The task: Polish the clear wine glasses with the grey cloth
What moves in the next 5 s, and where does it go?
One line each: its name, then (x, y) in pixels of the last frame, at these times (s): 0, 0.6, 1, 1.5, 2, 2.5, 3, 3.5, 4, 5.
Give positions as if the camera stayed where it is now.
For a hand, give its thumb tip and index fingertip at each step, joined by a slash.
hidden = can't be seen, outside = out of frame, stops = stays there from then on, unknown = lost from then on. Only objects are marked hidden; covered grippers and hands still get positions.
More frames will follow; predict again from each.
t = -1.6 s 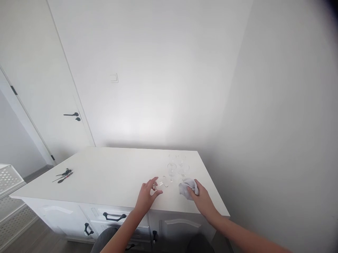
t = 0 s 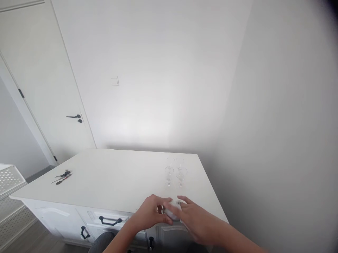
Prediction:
grey cloth: (173, 210) (172, 210) (176, 203) (176, 182) (174, 197) (173, 202) (172, 216) (176, 208) (192, 189) (180, 213)
clear wine glass: (167, 209) (168, 209) (171, 204) (170, 197) (170, 184) (172, 197) (171, 194) (174, 201) (161, 198) (162, 206)
left hand: (172, 220)/(171, 210) (171, 214)/(169, 220) (172, 214)/(171, 201) (175, 203)/(172, 200) (167, 186)/(171, 194) (169, 209)/(176, 201) (169, 196)/(170, 190) (171, 201)/(173, 196) (164, 195)/(159, 188) (169, 209)/(163, 194)
right hand: (186, 227)/(165, 207) (188, 223)/(164, 212) (184, 211)/(169, 191) (184, 201)/(171, 192) (177, 201)/(171, 186) (177, 191)/(176, 197) (170, 204)/(167, 190) (170, 203)/(171, 201) (189, 183)/(189, 179) (174, 218)/(167, 210)

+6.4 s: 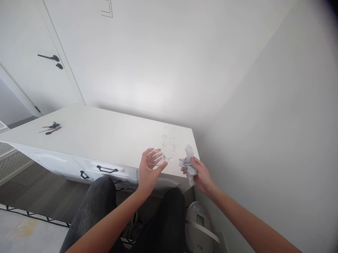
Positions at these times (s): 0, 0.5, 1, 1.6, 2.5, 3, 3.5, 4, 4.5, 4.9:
grey cloth: (189, 164) (262, 139) (283, 93) hidden hidden hidden hidden hidden hidden hidden
clear wine glass: (159, 157) (167, 153) (174, 153) (173, 153) (173, 153) (173, 153) (173, 151) (143, 137) (130, 121) (130, 122)
clear wine glass: (165, 140) (165, 140) (165, 140) (165, 140) (165, 140) (165, 140) (165, 140) (136, 131) (123, 119) (122, 120)
clear wine glass: (174, 142) (174, 142) (174, 142) (174, 142) (174, 142) (174, 142) (174, 142) (178, 149) (173, 149) (172, 149)
left hand: (165, 161)/(155, 150) (171, 159)/(168, 147) (172, 162)/(170, 152) (164, 163)/(161, 154) (162, 161)/(162, 156) (167, 164)/(164, 151) (171, 160)/(166, 149) (143, 146)/(138, 139) (131, 130)/(124, 126) (131, 130)/(124, 126)
right hand: (190, 157)/(185, 160) (262, 130)/(253, 136) (283, 89)/(286, 99) (223, 58)/(225, 83) (192, 147)/(191, 145) (186, 149)/(184, 150) (186, 149)/(184, 150) (183, 153)/(178, 151) (177, 155)/(172, 150) (171, 152)/(169, 149)

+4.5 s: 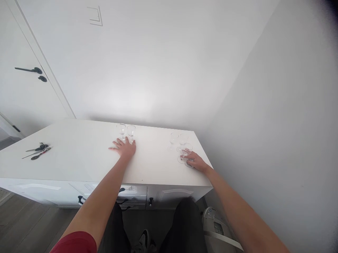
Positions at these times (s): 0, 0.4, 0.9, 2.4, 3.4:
clear wine glass: (183, 156) (182, 156) (179, 160) (119, 148) (118, 149)
left hand: (133, 140)/(125, 137) (134, 140)/(125, 137) (129, 148)/(124, 140) (108, 157)/(110, 150) (107, 158)/(110, 150)
right hand: (187, 161)/(181, 157) (181, 160)/(177, 157) (178, 163)/(174, 160) (120, 161)/(119, 156) (161, 159)/(158, 154)

